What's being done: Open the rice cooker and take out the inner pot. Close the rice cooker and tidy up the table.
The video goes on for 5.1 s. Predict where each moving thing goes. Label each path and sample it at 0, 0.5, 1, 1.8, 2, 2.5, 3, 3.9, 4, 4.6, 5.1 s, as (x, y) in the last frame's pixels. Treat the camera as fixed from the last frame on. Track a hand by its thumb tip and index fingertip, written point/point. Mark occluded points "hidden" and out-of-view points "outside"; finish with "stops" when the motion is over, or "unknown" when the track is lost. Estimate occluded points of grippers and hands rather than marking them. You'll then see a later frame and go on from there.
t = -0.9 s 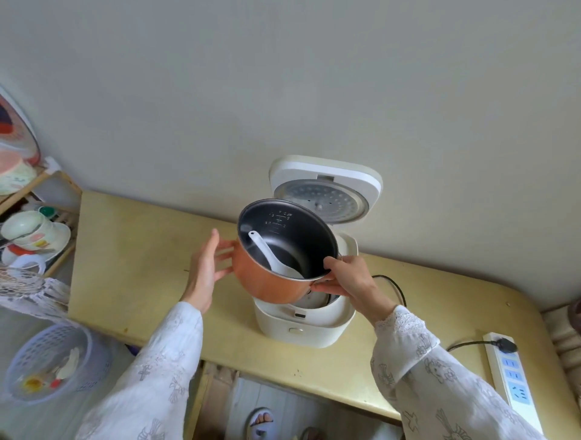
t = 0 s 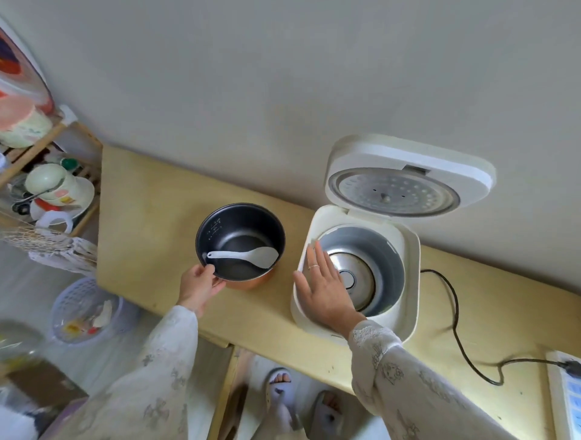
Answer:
orange and black inner pot with white rice paddle: (241, 244) (265, 227) (268, 226) (234, 197) stops
white rice cooker with hinged lid: (359, 268) (359, 268) (359, 268) (359, 268) (359, 268) (359, 268) (357, 264) (344, 260) (343, 261) (308, 227) (298, 218)
left hand: (213, 269)/(219, 266) (240, 251)/(245, 254) (258, 256)/(254, 259) (234, 226)/(237, 230) (264, 235)/(263, 234) (326, 154)/(325, 139) (290, 176)/(302, 179) (285, 259)/(294, 267) (287, 258)/(297, 262) (257, 233)/(265, 231) (245, 217)/(257, 219)
right hand: (296, 272)/(309, 244) (296, 272)/(310, 245) (309, 284)/(318, 262) (310, 286)/(310, 275) (310, 283)/(310, 272) (420, 246)/(404, 246) (506, 185)/(467, 201) (383, 306)/(382, 307) (387, 304)/(382, 296) (365, 254)/(346, 254) (346, 241)/(331, 238)

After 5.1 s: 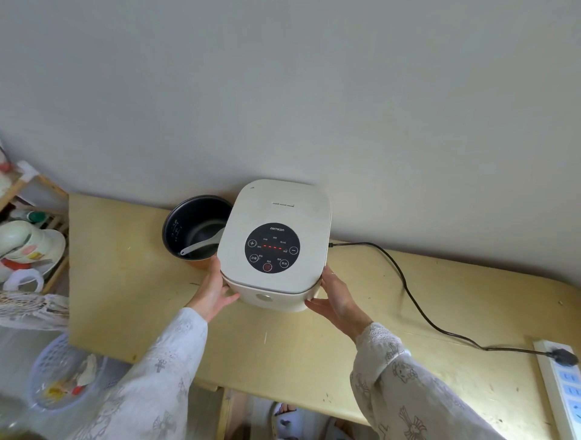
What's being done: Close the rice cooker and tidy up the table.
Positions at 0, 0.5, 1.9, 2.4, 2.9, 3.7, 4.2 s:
black power cord: (420, 311) (420, 311) (448, 259) (446, 262) (466, 286) (464, 253) (461, 247)
left hand: (216, 254)/(230, 253) (264, 247)/(271, 231) (408, 244)/(406, 244) (404, 267)/(405, 265) (404, 270)/(404, 265) (390, 263)/(392, 241) (397, 265)/(392, 243)
right hand: (319, 264)/(305, 262) (380, 294)/(377, 289) (464, 268)/(462, 273) (469, 252)/(468, 255) (534, 328)/(536, 327) (545, 297)/(543, 297) (500, 297)/(505, 291)

